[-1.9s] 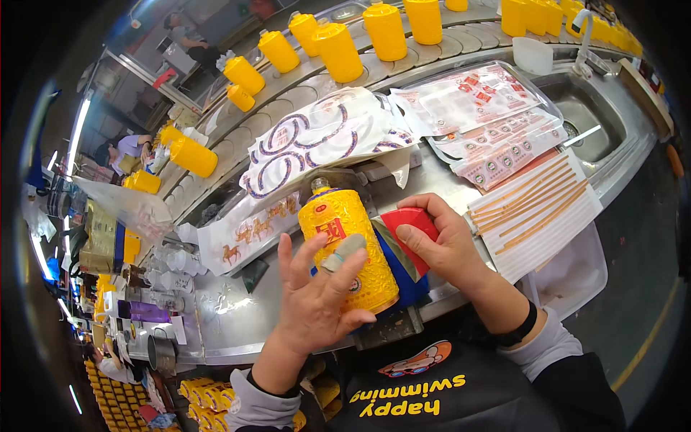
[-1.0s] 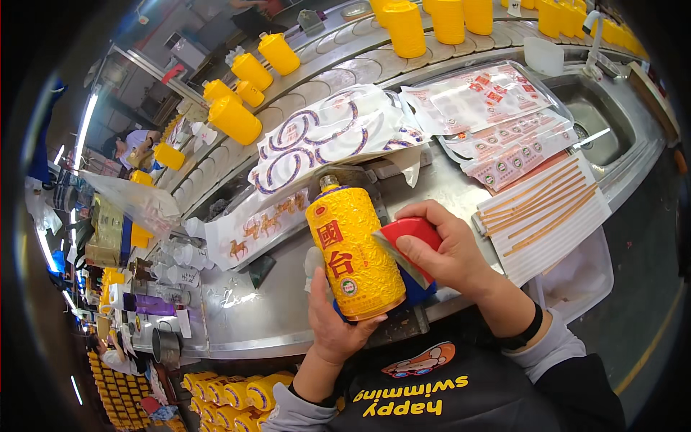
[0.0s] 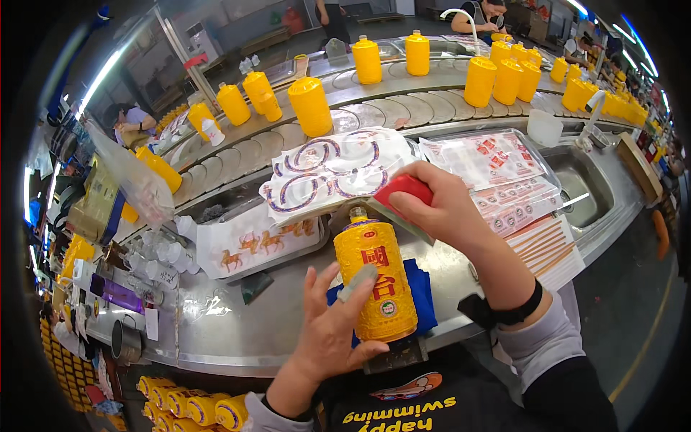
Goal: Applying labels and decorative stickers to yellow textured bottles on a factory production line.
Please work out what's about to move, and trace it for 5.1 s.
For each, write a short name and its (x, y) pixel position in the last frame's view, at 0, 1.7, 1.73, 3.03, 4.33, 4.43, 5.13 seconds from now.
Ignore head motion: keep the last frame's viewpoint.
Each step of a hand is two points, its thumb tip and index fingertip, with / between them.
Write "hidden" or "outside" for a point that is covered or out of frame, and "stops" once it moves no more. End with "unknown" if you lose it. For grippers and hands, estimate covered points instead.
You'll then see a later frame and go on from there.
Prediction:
yellow bottle with red characters and horse decal: (375, 279) (374, 279) (375, 279) (318, 402) hidden hidden hidden
red scraper card: (403, 198) (382, 293) (390, 311) (422, 348) hidden hidden hidden
plain yellow textured bottle: hidden hidden hidden hidden (258, 139) (258, 139) (351, 95)
left hand: (392, 340)/(368, 280) (384, 336)/(343, 296) (383, 336)/(340, 296) (222, 376)/(227, 345) outside outside (237, 356)/(229, 338)
right hand: (396, 201)/(398, 185) (402, 298)/(394, 284) (401, 316)/(387, 308) (405, 349)/(394, 336) (330, 183)/(313, 182) (356, 115)/(345, 110) (355, 79)/(358, 73)

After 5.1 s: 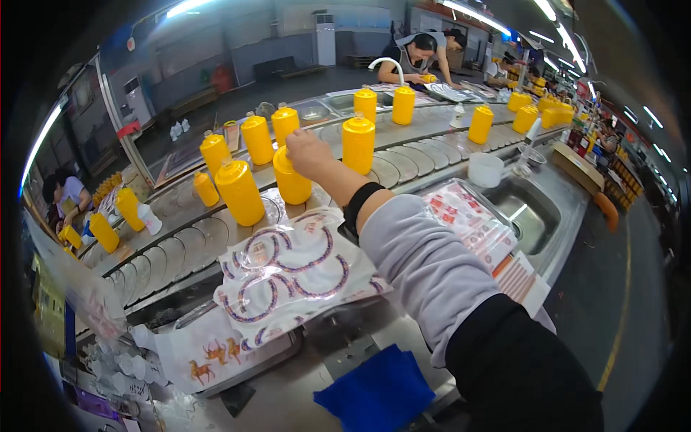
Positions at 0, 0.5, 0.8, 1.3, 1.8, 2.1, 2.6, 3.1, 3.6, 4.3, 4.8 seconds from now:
plain yellow textured bottle: (292, 175) (269, 402) outside outside outside outside outside outside outside stops
curved purple decal strip: hidden hidden hidden (332, 279) (333, 275) (340, 269) (354, 271) (330, 359) outside stops
left hand: outside outside (308, 427)/outside outside/(239, 423) outside outside/(267, 431) outside/(279, 425) outside/(273, 416) outside outside/(249, 424) outside/(249, 422)
right hand: (292, 153)/(294, 146) (211, 343)/(231, 320) outside/(258, 431) (340, 248)/(328, 245) (372, 243)/(359, 247) (369, 234)/(363, 235) (350, 226)/(345, 221) (279, 417)/(265, 423) (331, 429)/outside outside/(282, 407) outside/(280, 403)

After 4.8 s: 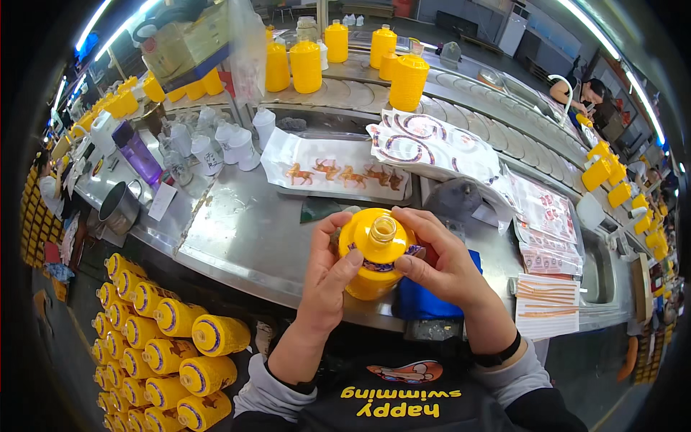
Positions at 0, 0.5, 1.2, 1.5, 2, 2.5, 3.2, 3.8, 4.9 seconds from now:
left hand: (360, 254)/(348, 215) (362, 258)/(349, 215) (375, 265)/(351, 214) unknown

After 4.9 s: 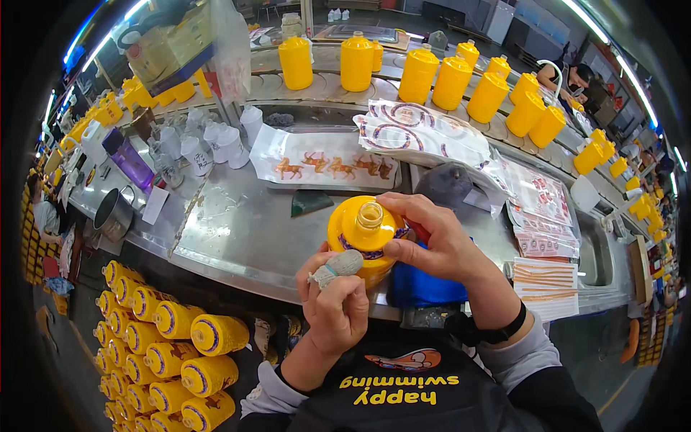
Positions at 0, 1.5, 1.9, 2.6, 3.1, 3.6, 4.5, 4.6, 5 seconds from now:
red scraper card: (419, 231) (417, 230) (417, 229) (416, 265) (411, 248) (407, 231) stops
curved purple decal strip: (373, 255) (373, 253) (377, 252) (353, 255) (366, 252) (364, 253) (369, 245) stops
left hand: (363, 282)/(356, 279) (360, 255)/(330, 232) (364, 253)/(330, 228) (345, 264)/(316, 243) (354, 261)/(321, 240) (354, 257)/(322, 238) stops
right hand: (387, 252)/(383, 204) (385, 252)/(382, 201) (391, 251)/(383, 203) (388, 280)/(395, 231) (427, 215)/(425, 190) (378, 250)/(372, 203) (410, 225)/(412, 218) (418, 205)/(419, 198) (375, 250)/(372, 193)

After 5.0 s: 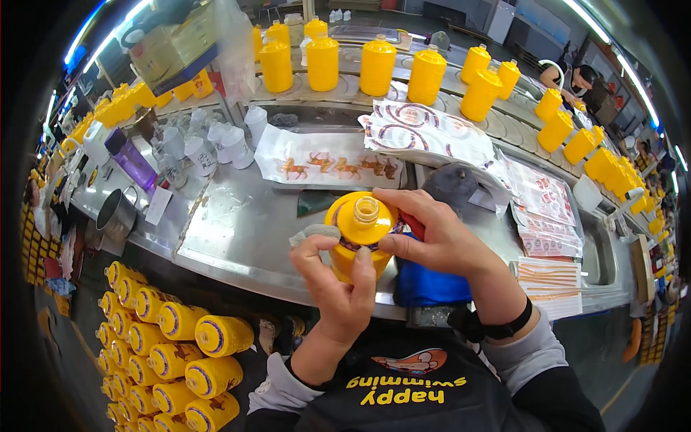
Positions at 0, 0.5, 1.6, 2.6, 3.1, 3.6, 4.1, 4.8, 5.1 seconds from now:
left hand: (362, 254)/(331, 241) (373, 273)/(360, 264) (367, 270)/(349, 260) (353, 249)/(326, 232) (355, 247)/(325, 234) (333, 237)/(314, 221) (340, 244)/(317, 224) (335, 237)/(314, 212) (327, 225)/(315, 205)
right hand: (381, 250)/(378, 193) (378, 248)/(384, 196) (381, 245)/(379, 194) (389, 245)/(385, 194) (381, 229)/(381, 195) (384, 230)/(382, 195) (380, 235)/(385, 198) unknown

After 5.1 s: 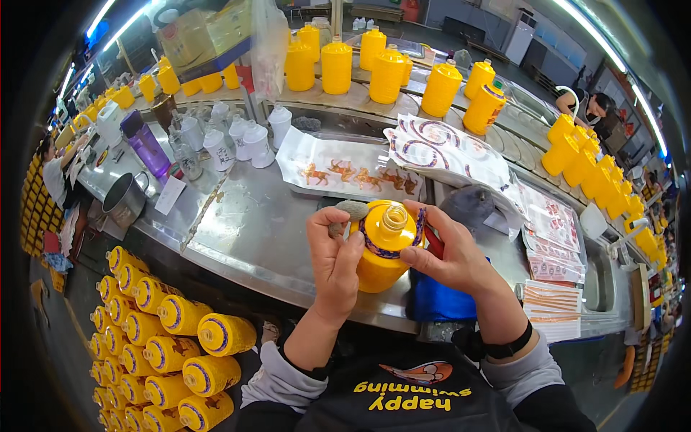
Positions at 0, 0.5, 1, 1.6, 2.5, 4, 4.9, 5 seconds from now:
left hand: (354, 236)/(344, 214) (356, 259)/(353, 249) (396, 284)/(398, 279) (376, 263)/(356, 251) (387, 258)/(356, 213) (384, 264)/(364, 210) (385, 261)/(367, 217) (383, 259)/(366, 216)
right hand: (401, 257)/(409, 205) (402, 256)/(409, 206) (402, 254)/(409, 206) (406, 249)/(411, 213) (411, 258)/(402, 211) (410, 258)/(411, 220) stops

